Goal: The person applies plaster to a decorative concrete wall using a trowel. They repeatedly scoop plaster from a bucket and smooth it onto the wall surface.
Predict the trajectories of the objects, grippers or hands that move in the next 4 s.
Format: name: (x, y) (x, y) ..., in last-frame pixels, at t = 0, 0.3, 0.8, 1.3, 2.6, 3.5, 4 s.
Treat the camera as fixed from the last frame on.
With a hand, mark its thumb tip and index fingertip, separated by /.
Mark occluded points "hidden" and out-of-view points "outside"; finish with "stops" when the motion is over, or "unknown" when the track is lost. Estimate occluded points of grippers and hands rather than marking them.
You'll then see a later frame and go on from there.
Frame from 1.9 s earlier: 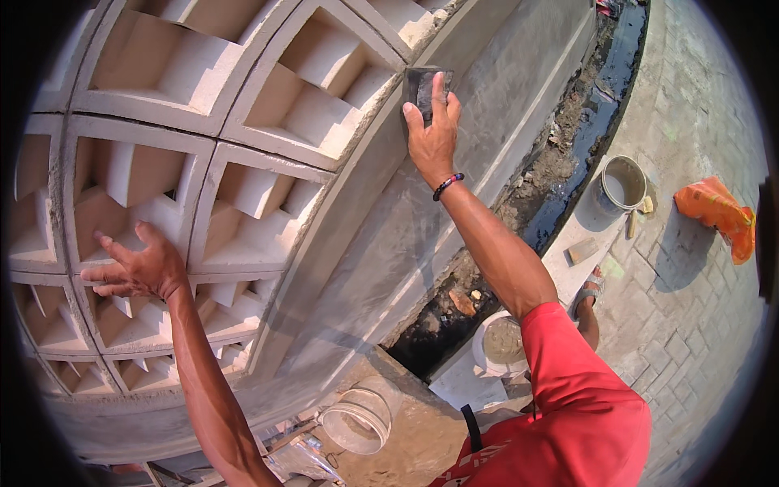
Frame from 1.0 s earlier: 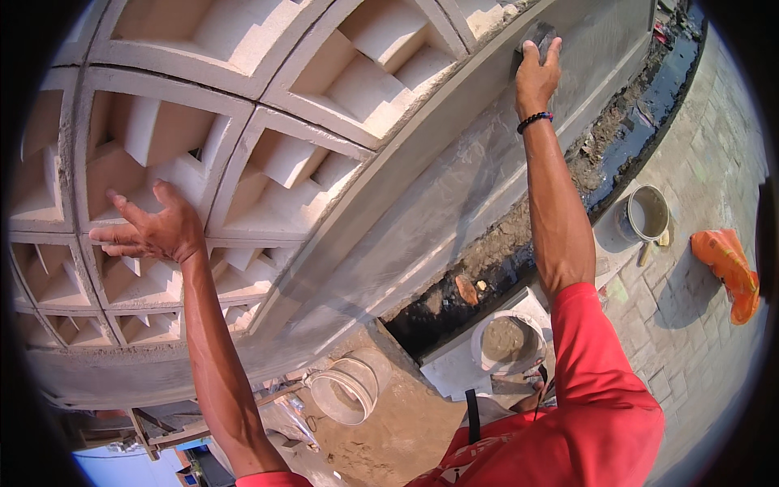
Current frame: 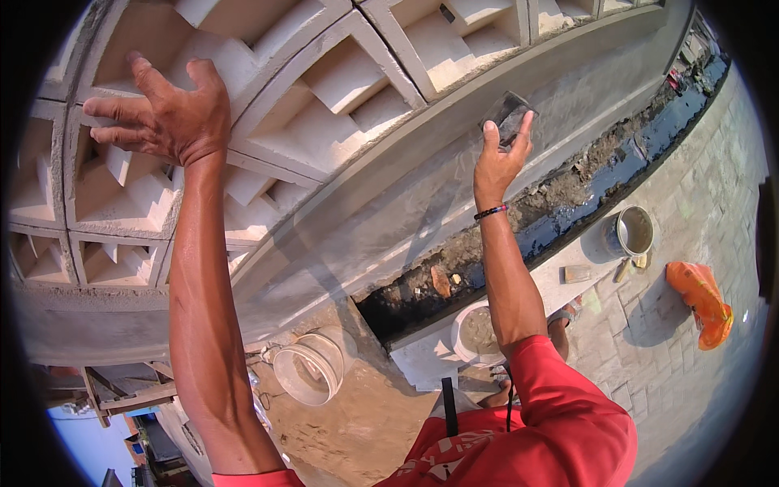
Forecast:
dark rectangular sponge float: (508, 117) (423, 185) (534, 84) (512, 83) (592, 254) (600, 345) (633, 240)
left hand: (195, 63)/(143, 53) (204, 53)/(153, 40) (193, 60)/(141, 48) (193, 60)/(144, 44) (191, 59)/(152, 54) (180, 65)/(126, 73) (151, 99)/(97, 110)
right hand: (488, 121)/(526, 109) (408, 204)/(438, 175) (527, 111)/(536, 73) (506, 102)/(512, 71) (591, 264)/(605, 244) (607, 341)/(602, 341) (632, 246)/(639, 237)

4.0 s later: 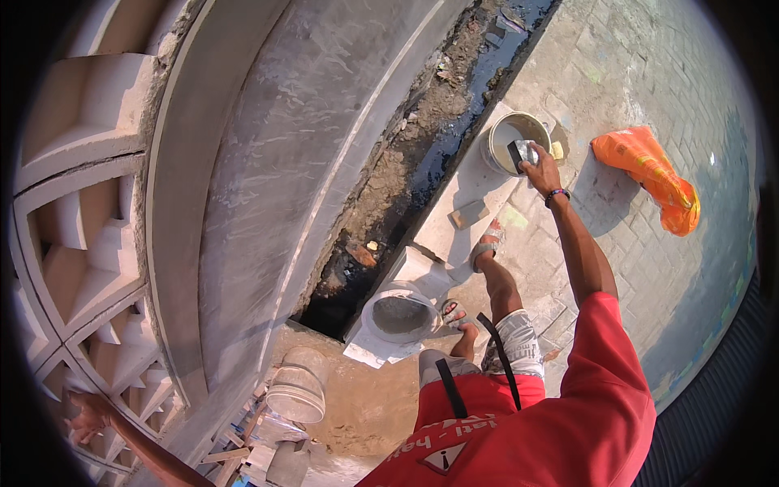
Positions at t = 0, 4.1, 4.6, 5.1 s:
dark rectangular sponge float: (522, 155) (223, 283) (186, 256) (189, 251)
right hand: (523, 164)/(532, 145) (239, 313)/(223, 257) (208, 272)/(180, 251) (210, 268)/(185, 249)

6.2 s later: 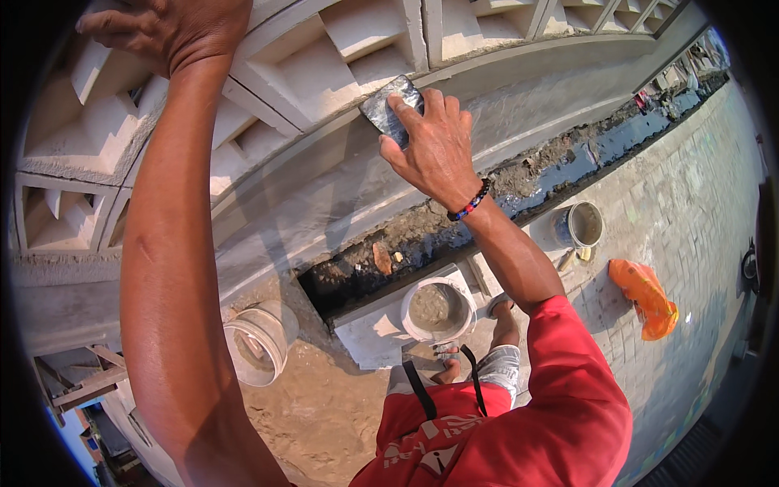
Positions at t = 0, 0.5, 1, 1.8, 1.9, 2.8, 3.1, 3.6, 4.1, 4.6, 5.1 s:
dark rectangular sponge float: (394, 110) (425, 89) (473, 92) (470, 94) (457, 93) (441, 98) (468, 110) (408, 101) (458, 80) (481, 91) (442, 137)
right hand: (390, 142)/(397, 101) (416, 119)/(425, 82) (469, 100)/(488, 93) (454, 118)/(487, 88) (439, 120)/(468, 90) (422, 123)/(449, 94) (455, 134)/(476, 99) (398, 131)/(408, 92) (444, 104)/(458, 73) (472, 98)/(493, 89) (434, 153)/(458, 124)

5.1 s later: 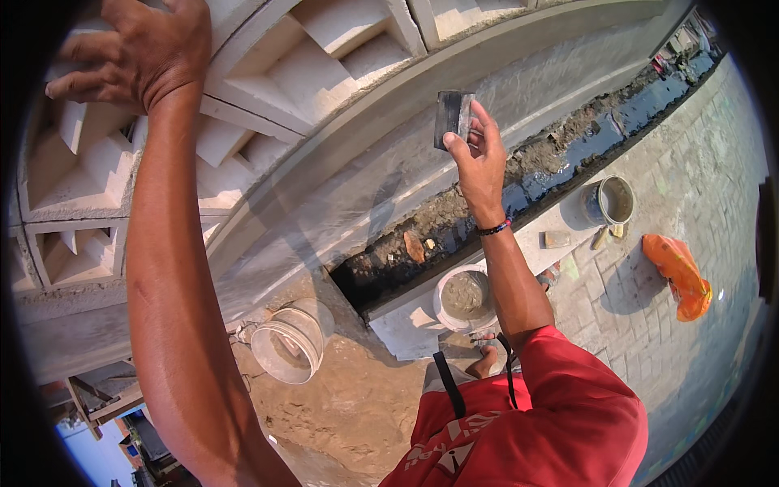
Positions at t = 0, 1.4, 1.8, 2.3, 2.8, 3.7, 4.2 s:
dark rectangular sponge float: (454, 121) (499, 43) (385, 110) (456, 87) (424, 114) (490, 48) (495, 70)
right hand: (447, 140)/(470, 105) (495, 64)/(504, 32) (393, 147)/(390, 103) (434, 105)/(470, 79) (408, 129)/(443, 101) (489, 73)/(494, 38) (472, 92)/(506, 57)

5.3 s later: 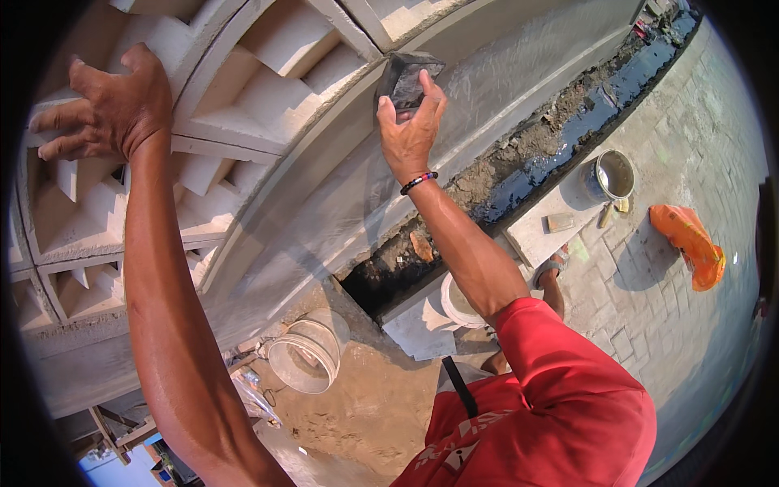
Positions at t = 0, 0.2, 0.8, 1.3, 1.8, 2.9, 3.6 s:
dark rectangular sponge float: (409, 83) (398, 129) (406, 70) (458, 58) (460, 73) (436, 57) (369, 149)
left hand: (129, 47)/(77, 55) (124, 57)/(77, 61) (117, 68)/(78, 65) (127, 59)/(84, 54) (138, 48)/(93, 47) (126, 51)/(70, 63) (130, 47)/(72, 61)
right hand: (381, 101)/(420, 72) (382, 154)/(409, 118) (386, 88)/(422, 60) (441, 73)/(484, 52) (452, 99)/(467, 55) (411, 72)/(453, 43) (357, 164)/(388, 129)

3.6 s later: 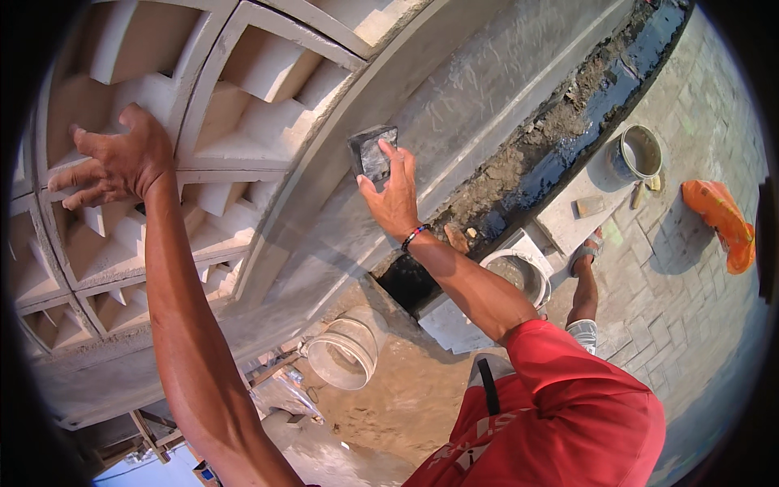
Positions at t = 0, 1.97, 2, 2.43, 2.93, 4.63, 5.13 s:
dark rectangular sponge float: (374, 155) (341, 176) (334, 177) (350, 145) (419, 77) (604, 177) (605, 183)
left hand: (124, 104)/(74, 126) (117, 106)/(70, 130) (119, 104)/(72, 127) (112, 114)/(69, 134) (111, 109)/(70, 129) unknown
right hand: (363, 170)/(390, 132) (328, 187)/(359, 154) (318, 203)/(343, 169) (336, 171)/(369, 135) (394, 79)/(440, 54) (608, 181)/(605, 168) (611, 192)/(605, 176)

